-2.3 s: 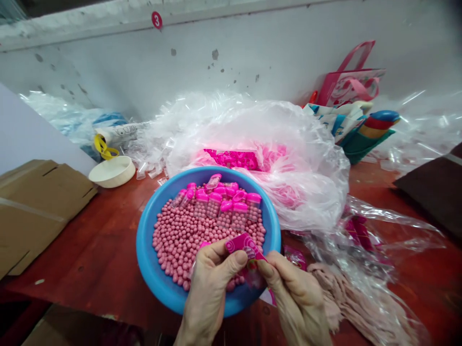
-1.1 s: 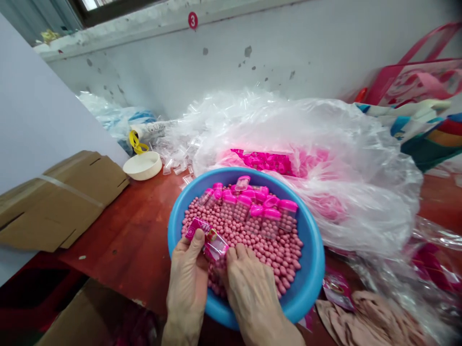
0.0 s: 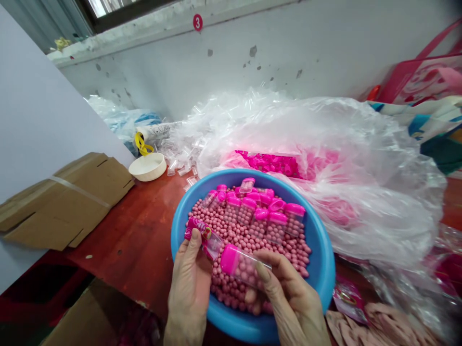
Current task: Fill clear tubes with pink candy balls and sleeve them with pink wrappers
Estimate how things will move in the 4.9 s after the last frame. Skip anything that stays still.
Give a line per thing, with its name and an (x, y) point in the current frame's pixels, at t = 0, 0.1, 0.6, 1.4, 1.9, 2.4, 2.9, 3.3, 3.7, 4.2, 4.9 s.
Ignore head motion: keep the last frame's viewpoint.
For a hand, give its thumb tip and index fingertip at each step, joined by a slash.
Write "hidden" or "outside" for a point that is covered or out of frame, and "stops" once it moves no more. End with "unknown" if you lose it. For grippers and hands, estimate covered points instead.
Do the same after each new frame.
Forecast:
pink printed wrapper sleeve: (204, 236) (204, 237) (208, 240) (210, 236) (214, 234) (217, 243) (222, 244) (222, 238) (241, 246) (260, 255) (270, 269)
clear candy tube with pink cap: (244, 267) (244, 268) (240, 261) (234, 263) (235, 268) (240, 272) (238, 273) (237, 272) (243, 281) (246, 281) (255, 299)
left hand: (198, 230)/(199, 225) (199, 228)/(200, 226) (210, 230)/(210, 230) (219, 239)/(228, 226) (224, 243)/(226, 234) (229, 250)/(223, 247) (240, 256)/(237, 256) (234, 250)/(237, 247) (244, 258)/(250, 252) (254, 269)/(254, 289) (260, 278)/(264, 302)
right hand: (255, 263)/(249, 261) (257, 264)/(251, 261) (249, 266)/(251, 258) (237, 277)/(236, 256) (235, 276)/(228, 272) (241, 280)/(237, 264) (244, 278)/(237, 261) (255, 267)/(252, 251) (253, 244)/(253, 260) (279, 257)/(275, 249) (272, 243)/(288, 263)

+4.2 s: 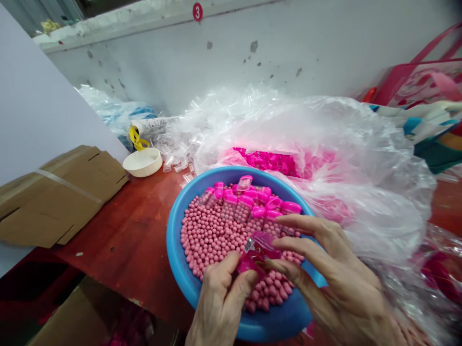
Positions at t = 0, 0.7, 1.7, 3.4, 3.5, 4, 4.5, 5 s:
pink printed wrapper sleeve: (258, 254) (268, 268) (251, 234) (239, 230) (238, 230) (239, 222) (242, 223) (258, 232)
clear candy tube with pink cap: (243, 279) (252, 297) (239, 269) (230, 272) (230, 272) (235, 264) (237, 266) (248, 272)
left hand: (252, 267)/(251, 287) (258, 277)/(261, 300) (260, 272)/(243, 254) (228, 244)/(229, 255) (227, 243)/(226, 256) (240, 254)/(241, 252) (244, 257)/(244, 249) (263, 271)/(258, 272)
right hand: (278, 255)/(274, 248) (271, 242)/(287, 262) (258, 243)/(268, 228) (289, 284)/(290, 277) unknown

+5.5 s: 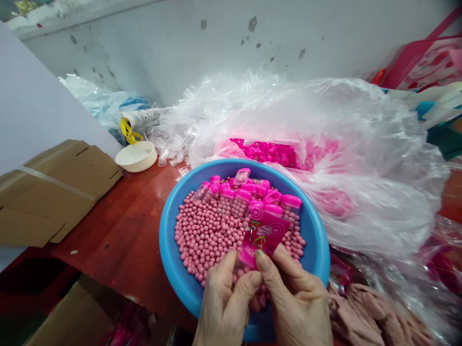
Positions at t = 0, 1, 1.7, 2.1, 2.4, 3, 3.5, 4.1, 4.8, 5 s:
pink printed wrapper sleeve: (264, 235) (262, 234) (266, 237) (265, 232) (264, 232) (268, 237) (271, 247) (269, 246) (271, 247) (274, 249)
clear candy tube with pink cap: (245, 270) (242, 267) (243, 268) (245, 272) (244, 273) (248, 276) (247, 281) stops
left hand: (257, 267)/(259, 273) (255, 263)/(258, 266) (253, 264)/(247, 255) (264, 270)/(256, 266) (261, 275)/(249, 251) (266, 280)/(261, 252) (269, 280)/(261, 278) (269, 280)/(257, 291) (268, 286)/(254, 252) (263, 281)/(257, 257)
right hand: (255, 254)/(254, 260) (252, 254)/(257, 275) (254, 258)/(256, 260) (256, 256)/(250, 254) (251, 255)/(245, 254) (253, 263)/(246, 259) (257, 265)/(254, 252) (252, 261)/(251, 258) (246, 267)/(247, 263) (248, 267)/(249, 264)

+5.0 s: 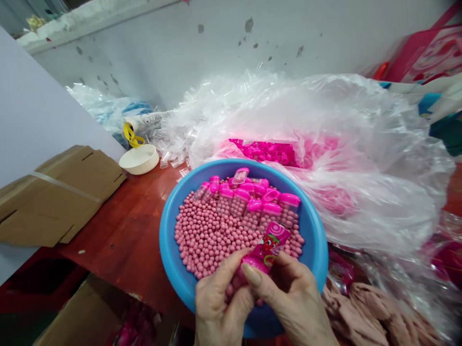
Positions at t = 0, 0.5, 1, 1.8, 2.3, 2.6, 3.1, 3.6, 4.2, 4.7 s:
pink printed wrapper sleeve: (269, 247) (272, 246) (262, 239) (248, 228) (258, 243) (241, 220) (232, 229) (229, 232) (231, 227) (237, 225)
clear candy tube with pink cap: (241, 278) (242, 278) (242, 273) (237, 262) (237, 269) (235, 260) (239, 271) (243, 272) (245, 267) (247, 267)
left hand: (258, 278)/(252, 255) (269, 279)/(252, 288) (265, 272)/(255, 282) (253, 256)/(247, 260) (253, 263)/(252, 271) (228, 247)/(227, 239) (226, 239)/(229, 230) (233, 244)/(232, 248) (229, 251)/(233, 251) (228, 249)/(235, 253)
right hand: (242, 264)/(245, 261) (248, 260)/(250, 259) (254, 270)/(250, 248) (255, 261)/(247, 262) (243, 259)/(244, 264) (236, 264)/(241, 244) (241, 267)/(233, 264) (248, 267)/(239, 262) (251, 262)/(239, 249) (251, 261)/(239, 256)

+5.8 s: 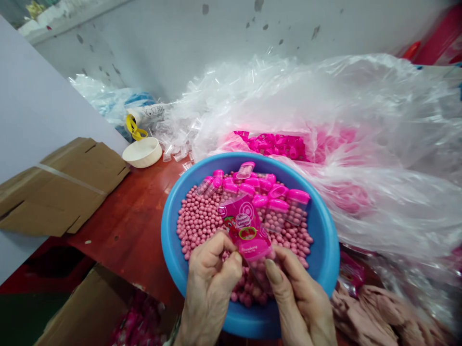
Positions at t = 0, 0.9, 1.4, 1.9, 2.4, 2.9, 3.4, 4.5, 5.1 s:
pink printed wrapper sleeve: (245, 227) (234, 221) (233, 228) (216, 234) (225, 227) (250, 232) (274, 240) (310, 277) (326, 275)
clear candy tube with pink cap: (260, 268) (251, 266) (248, 271) (237, 276) (242, 271) (247, 279) (256, 280) (271, 290) (282, 291)
left hand: (241, 250)/(238, 269) (243, 241)/(245, 225) (237, 246)/(239, 243) (219, 235)/(239, 234) (232, 245)/(245, 232) (247, 253)/(257, 243) (277, 284)/(285, 281) (306, 307)/(306, 303) (285, 308)/(302, 286)
right hand: (267, 262)/(255, 250) (259, 256)/(247, 255) (245, 266)/(236, 251) (234, 271)/(225, 247) (242, 263)/(231, 250) (252, 259)/(244, 243) (276, 267)/(265, 259) (290, 286)/(285, 269) (308, 283)/(296, 272)

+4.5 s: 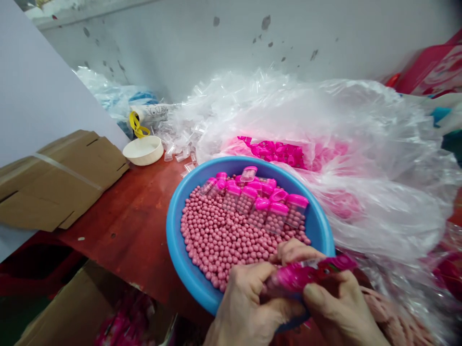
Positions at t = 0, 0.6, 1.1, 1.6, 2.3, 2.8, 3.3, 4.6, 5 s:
pink printed wrapper sleeve: (314, 272) (331, 269) (320, 271) (291, 239) (278, 230) (267, 230) (265, 232) (315, 246) (323, 258)
clear candy tube with pink cap: (276, 285) (291, 284) (276, 274) (264, 269) (262, 263) (255, 269) (252, 273) (274, 274) (280, 285)
left hand: (310, 300)/(310, 297) (297, 297)/(307, 281) (299, 300)/(289, 264) (292, 280)/(268, 250) (281, 263)/(262, 232) (246, 237)/(246, 233) (247, 241)/(248, 238) (286, 273)/(286, 299) (293, 286)/(288, 311)
right hand: (300, 279)/(291, 265) (316, 275)/(303, 267) (291, 273)/(290, 253) (283, 253)/(271, 242) (277, 256)/(276, 250) (266, 268)/(275, 258) (267, 272)/(271, 259) (288, 242)/(290, 237) (287, 258)/(289, 259)

